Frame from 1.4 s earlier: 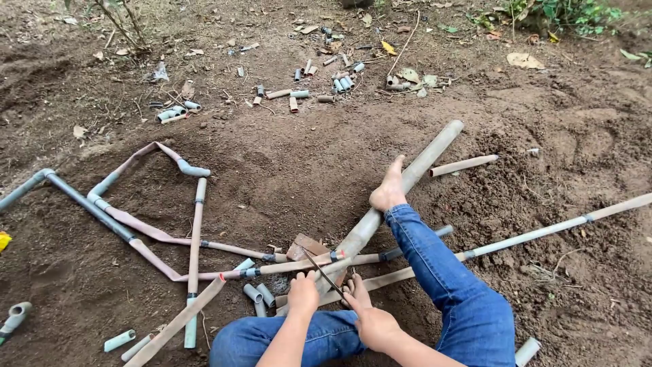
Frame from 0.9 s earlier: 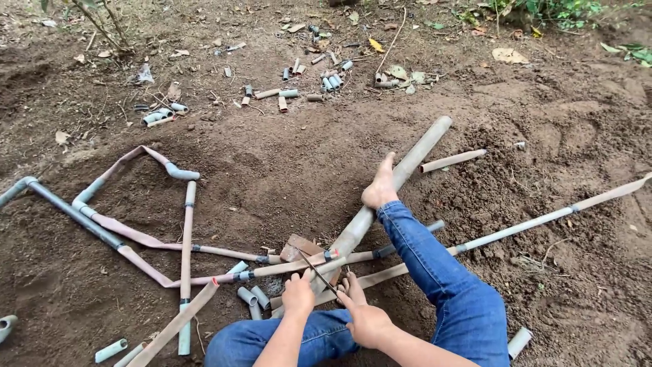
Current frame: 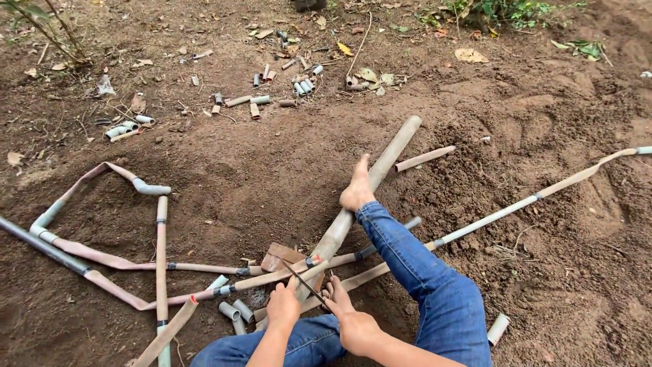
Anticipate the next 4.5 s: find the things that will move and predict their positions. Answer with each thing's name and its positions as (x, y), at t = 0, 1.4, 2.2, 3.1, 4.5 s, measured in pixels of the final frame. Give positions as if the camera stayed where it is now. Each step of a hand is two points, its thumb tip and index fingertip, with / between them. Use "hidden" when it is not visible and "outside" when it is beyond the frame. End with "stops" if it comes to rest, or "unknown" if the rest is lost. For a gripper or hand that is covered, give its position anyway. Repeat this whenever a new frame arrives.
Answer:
left hand: (293, 295)/(296, 278) (293, 286)/(290, 290) stops
right hand: (341, 324)/(323, 296) (339, 322)/(329, 283) (335, 332)/(322, 293) (348, 351)/(333, 307) (368, 159)/(354, 182)

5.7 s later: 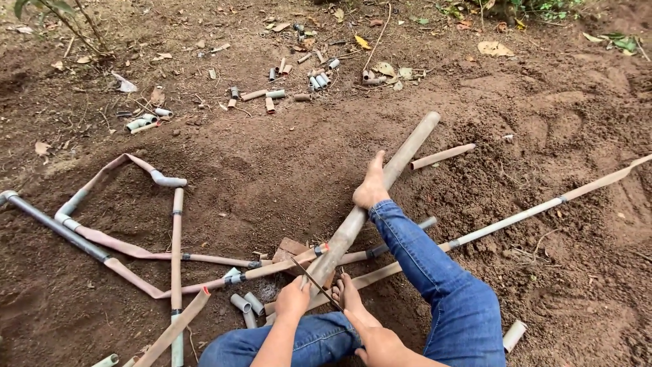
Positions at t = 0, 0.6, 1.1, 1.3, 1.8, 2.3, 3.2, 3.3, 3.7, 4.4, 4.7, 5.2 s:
thin hacksaw blade: (319, 286) (320, 280) (317, 278) (309, 271) (311, 275) (315, 277) (324, 283) (317, 276) (324, 283) (311, 271) (320, 282) (320, 281)
right hand: (388, 157)/(372, 164) (384, 157)/(386, 156) (392, 149)/(376, 165) (391, 148)/(375, 172) (390, 151)/(373, 176) (390, 154)/(374, 168) (390, 150)/(373, 165) (391, 153)/(374, 165) (368, 178)/(384, 146) (368, 187)/(385, 148) stops

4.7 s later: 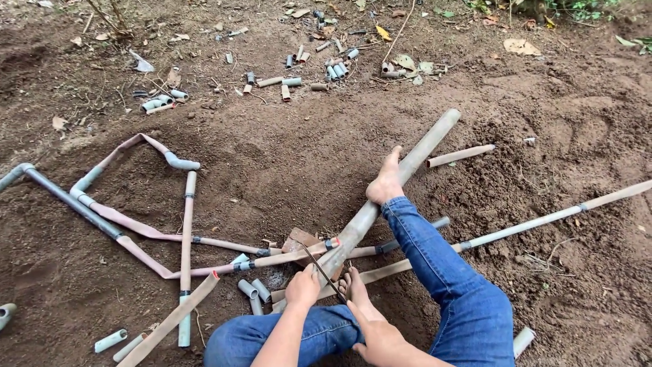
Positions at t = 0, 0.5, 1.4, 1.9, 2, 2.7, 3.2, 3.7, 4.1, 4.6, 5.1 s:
thin hacksaw blade: (327, 278) (328, 277) (318, 266) (317, 273) (324, 280) (328, 281) (324, 275) stops
right hand: (382, 186)/(399, 145) (381, 183)/(399, 144) (397, 161)/(392, 156) (407, 158)/(389, 170) (408, 157)/(388, 170) (406, 150)/(388, 171) (410, 151)/(391, 166) (410, 151)/(392, 170) (416, 155)/(395, 182) (406, 152)/(389, 165) (381, 185)/(398, 144)

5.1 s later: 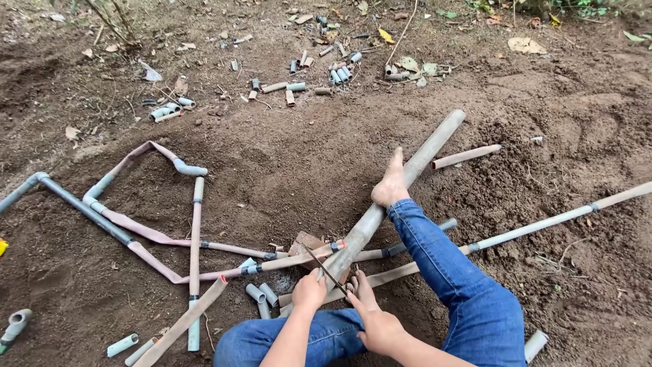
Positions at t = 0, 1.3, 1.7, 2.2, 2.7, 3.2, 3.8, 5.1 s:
thin hacksaw blade: (327, 273) (330, 281) (355, 287) (351, 283) (352, 288) (345, 286) (331, 279) (323, 272)
right hand: (385, 187)/(401, 147) (409, 156)/(393, 175) (389, 174)/(407, 154) (411, 156)/(392, 177) (411, 156)/(394, 172) stops

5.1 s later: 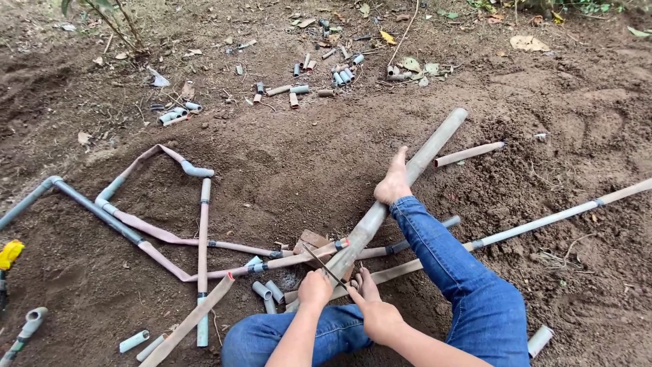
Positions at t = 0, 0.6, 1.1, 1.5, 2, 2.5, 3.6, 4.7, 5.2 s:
right hand: (411, 148)/(394, 168) (409, 147)/(394, 169) (410, 147)/(396, 166) (416, 149)/(397, 162) (384, 173)/(406, 146) (420, 152)/(397, 164) (417, 148)/(395, 170) (420, 148)/(399, 171) (420, 148)/(398, 161)

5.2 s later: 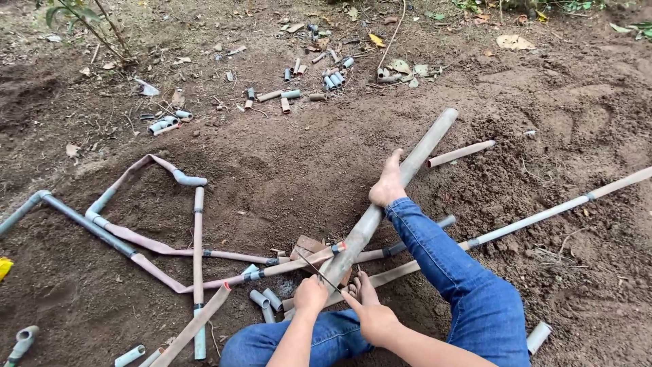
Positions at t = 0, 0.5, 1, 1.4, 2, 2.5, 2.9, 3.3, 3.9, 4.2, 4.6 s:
thin hacksaw blade: (322, 276) (322, 273) (321, 272) (330, 279) (333, 281) (336, 283) (336, 286) (325, 274) (326, 277) (331, 279) (341, 289)

